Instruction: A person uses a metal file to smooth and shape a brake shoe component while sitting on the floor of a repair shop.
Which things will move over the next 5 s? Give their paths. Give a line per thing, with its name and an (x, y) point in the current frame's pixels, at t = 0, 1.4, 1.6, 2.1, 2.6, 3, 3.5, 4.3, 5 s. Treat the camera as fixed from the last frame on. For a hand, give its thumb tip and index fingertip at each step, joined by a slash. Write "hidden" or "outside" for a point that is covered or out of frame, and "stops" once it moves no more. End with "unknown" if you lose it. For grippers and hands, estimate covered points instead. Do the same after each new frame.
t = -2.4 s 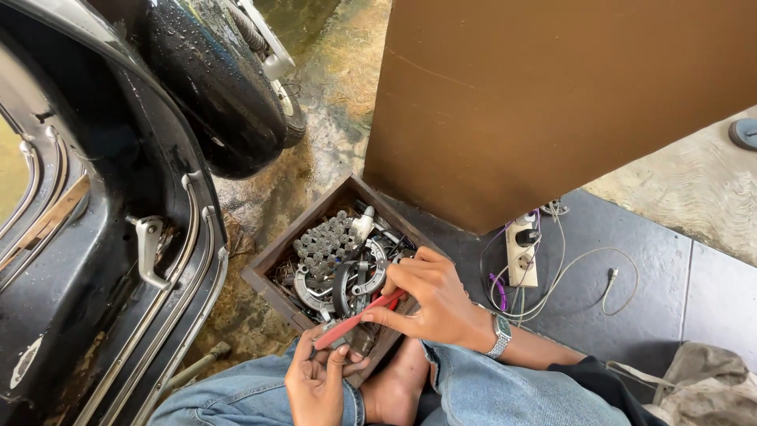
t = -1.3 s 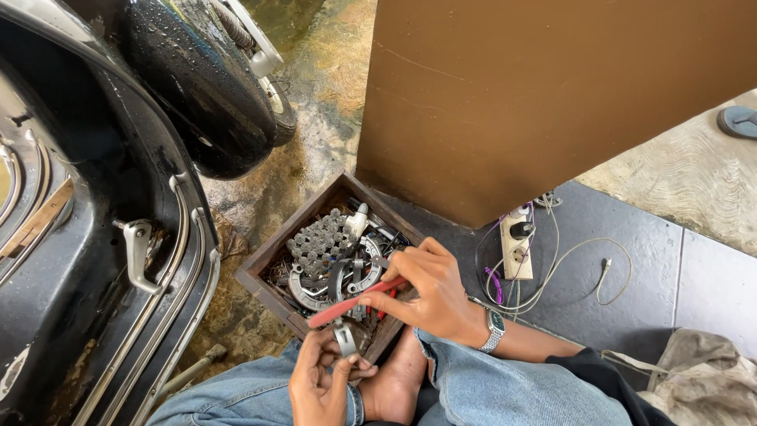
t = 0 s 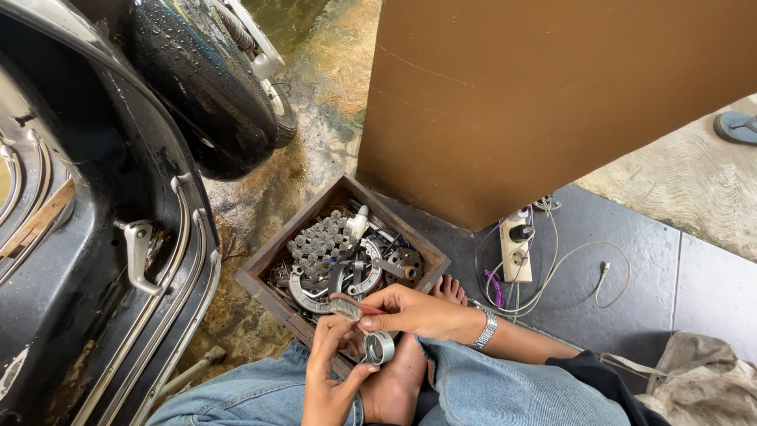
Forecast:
red-handled wire brush: (358, 309) (349, 325) (351, 320) (356, 323) (368, 319) (379, 307) (388, 316) (394, 294) (415, 280)
slotted metal ring clamp: (378, 348) (370, 332) (370, 333) (371, 338) (374, 340) (380, 333) (380, 329) (361, 320) (366, 328)
left hand: (380, 362)/(360, 321) (377, 359)/(347, 317) (373, 358)/(346, 317) (372, 358)/(348, 320) (377, 360)/(352, 324) (387, 356)/(360, 317) (392, 347)/(360, 319) (377, 351)/(348, 317) (379, 363)/(343, 330)
right hand: (365, 327)/(359, 334) (385, 305)/(368, 309) (376, 310)/(367, 311) (380, 343)/(371, 316) (386, 342)/(381, 311) (385, 326)/(391, 300) (389, 323)/(402, 302) (392, 296)/(412, 281) (410, 278)/(437, 269)

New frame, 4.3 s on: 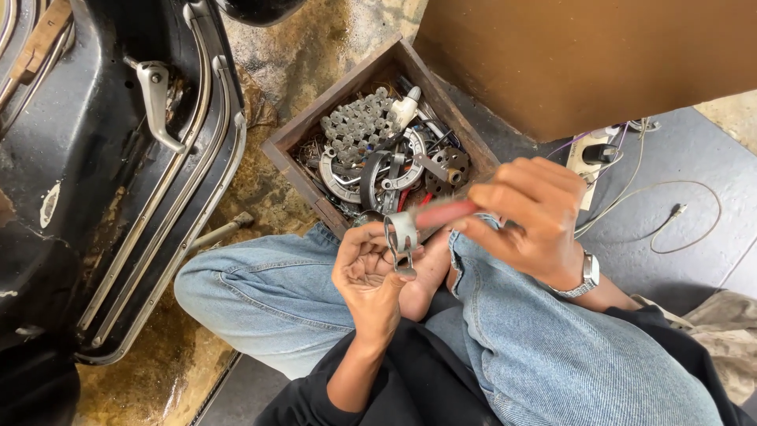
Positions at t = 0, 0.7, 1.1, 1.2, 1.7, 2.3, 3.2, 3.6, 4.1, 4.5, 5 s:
red-handled wire brush: (450, 212) (481, 199) (434, 252) (433, 241) (398, 278) (408, 133) (413, 126) stops
slotted metal ring clamp: (401, 234) (406, 243) (377, 231) (376, 226) (355, 243) (353, 242) (376, 251) (375, 268) (366, 273) (294, 264) (306, 271)
left hand: (415, 271)/(385, 227) (415, 283)/(379, 241) (392, 268)/(356, 230) (389, 262)/(355, 227) (371, 267)/(332, 243) (369, 284)/(323, 249) (390, 308)/(344, 267) (389, 323)/(339, 272) (357, 326)/(338, 273) (285, 304)/(283, 269) (303, 314)/(290, 267)
right hand: (446, 214)/(473, 200) (473, 196)/(510, 191) (433, 257)/(455, 240) (434, 243)/(457, 229) (414, 282)/(430, 277) (424, 147)/(426, 142) (424, 186)/(425, 155) (414, 181)/(423, 142) (421, 174)/(424, 143) (424, 167)/(420, 144) (421, 166)/(422, 157)

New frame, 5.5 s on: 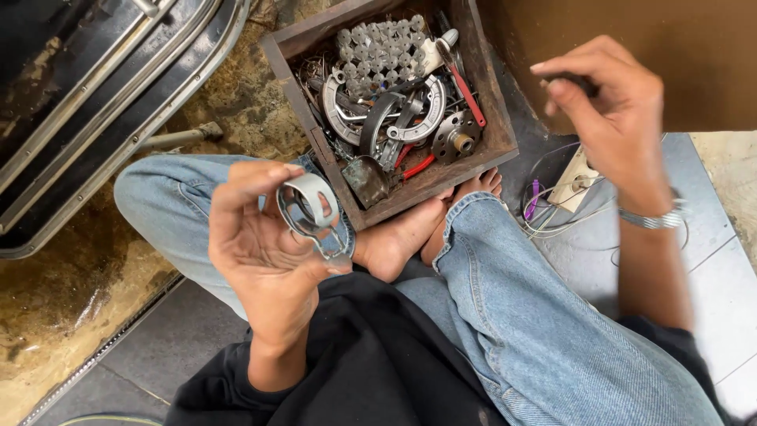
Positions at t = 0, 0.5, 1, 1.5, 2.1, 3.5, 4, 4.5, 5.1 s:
slotted metal ring clamp: (310, 206) (298, 217) (426, 206) (451, 242) (438, 263) (476, 261) (480, 265) (484, 271) (488, 272)
flat dark metal file: (568, 83) (556, 118) (543, 159) (527, 207) (550, 266) (535, 274) (530, 278) stops
left hand: (346, 260)/(272, 176) (341, 268)/(264, 190) (442, 251)/(417, 182) (468, 280)/(438, 224) (455, 296)/(409, 254) (496, 289)/(443, 261) (496, 287)/(446, 265) (500, 297)/(451, 274) (502, 295)/(450, 276)
right hand: (548, 84)/(541, 68) (521, 82)/(512, 86) (450, 157)/(436, 139) (500, 233)/(484, 203) (503, 280)/(494, 250) (525, 265)/(532, 245) (525, 278)/(534, 250) (523, 286)/(534, 255) (526, 284)/(537, 254)

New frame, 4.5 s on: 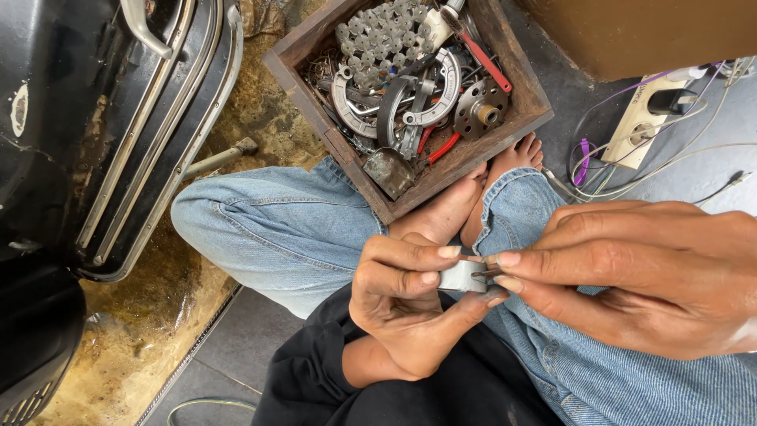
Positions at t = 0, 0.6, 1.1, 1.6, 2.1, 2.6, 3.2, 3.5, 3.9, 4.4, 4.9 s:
slotted metal ring clamp: (464, 276) (470, 275) (476, 270) (463, 255) (461, 268) (472, 260) (466, 261) (471, 262) (470, 259) (477, 261) (459, 254)
flat dark metal file: (520, 277) (521, 276) (515, 275) (525, 255) (516, 266) (523, 261) (521, 260) (522, 263) (524, 261) (535, 264) (512, 261)
left hand: (489, 300)/(424, 286) (491, 297)/(428, 285) (498, 294)/(438, 281) (477, 285)/(424, 234) (471, 285)/(415, 265) (489, 282)/(428, 266) (476, 276)/(422, 265) (485, 280)/(429, 267) (487, 281)/(425, 268) (493, 291)/(439, 253) (452, 272)/(451, 218)
right hand: (511, 287)/(511, 255) (514, 283)/(513, 253) (527, 279)/(512, 256) (521, 265)/(524, 228) (529, 276)/(521, 243) (521, 269)/(525, 239) (520, 267)/(520, 242) (521, 267)/(526, 239) (520, 268)/(523, 244) (529, 265)/(544, 243) (517, 266)/(518, 251)

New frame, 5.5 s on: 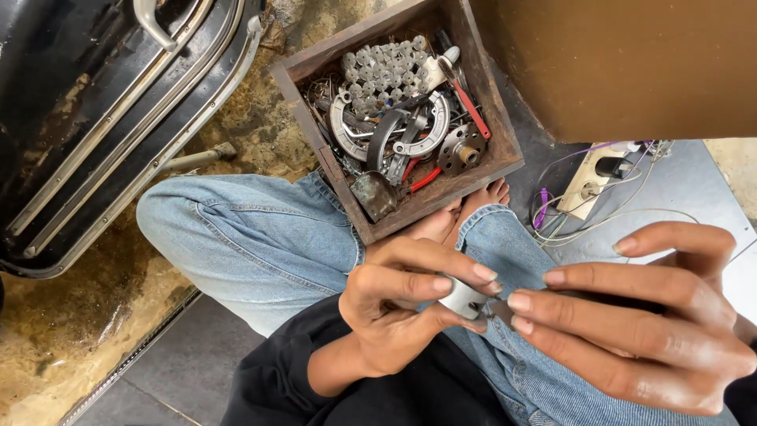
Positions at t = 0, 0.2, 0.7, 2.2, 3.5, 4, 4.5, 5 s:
slotted metal ring clamp: (464, 299) (470, 298) (470, 294) (467, 287) (447, 284) (411, 276) (420, 262) (436, 248)
flat dark metal file: (580, 303) (580, 311) (589, 304) hidden (583, 302) (559, 280) (535, 259) (513, 239)
left hand: (471, 322)/(437, 288) (474, 319)/(449, 287) (483, 326)/(445, 276) (484, 319)/(441, 291) (458, 315)/(411, 298) (422, 289)/(381, 278) (424, 277)/(386, 270) (450, 263)/(411, 264)
right hand: (513, 318)/(515, 340) (524, 314)/(519, 347) (551, 317)/(527, 338) (529, 300)/(518, 290) (537, 288)/(520, 291) (492, 276)/(478, 290) (517, 255)/(484, 254) (504, 241)/(496, 232)

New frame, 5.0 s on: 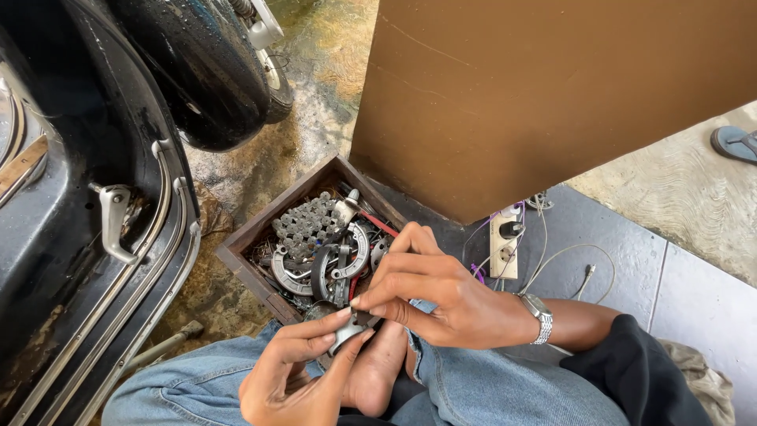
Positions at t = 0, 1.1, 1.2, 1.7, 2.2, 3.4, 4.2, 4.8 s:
slotted metal ring clamp: (348, 336) (357, 316) (345, 307) (363, 311) (366, 330) (377, 336) (398, 386) (387, 345)
flat dark metal file: (378, 310) (395, 275) (391, 278) (428, 290) hidden (461, 294) (483, 330) (420, 330)
left hand: (365, 345)/(329, 356) (370, 321)/(338, 334) (362, 323)/(317, 310) (375, 351)/(359, 282) (339, 309)/(382, 329) (374, 284)/(383, 353) (405, 324)/(420, 361) (388, 289)/(395, 351)
right hand: (375, 314)/(362, 310) (382, 308)/(372, 277) (389, 288)/(377, 265) (409, 308)/(405, 301) (415, 324)/(414, 308) (439, 319)/(425, 312) (468, 345)/(439, 346) (403, 355)/(375, 328)

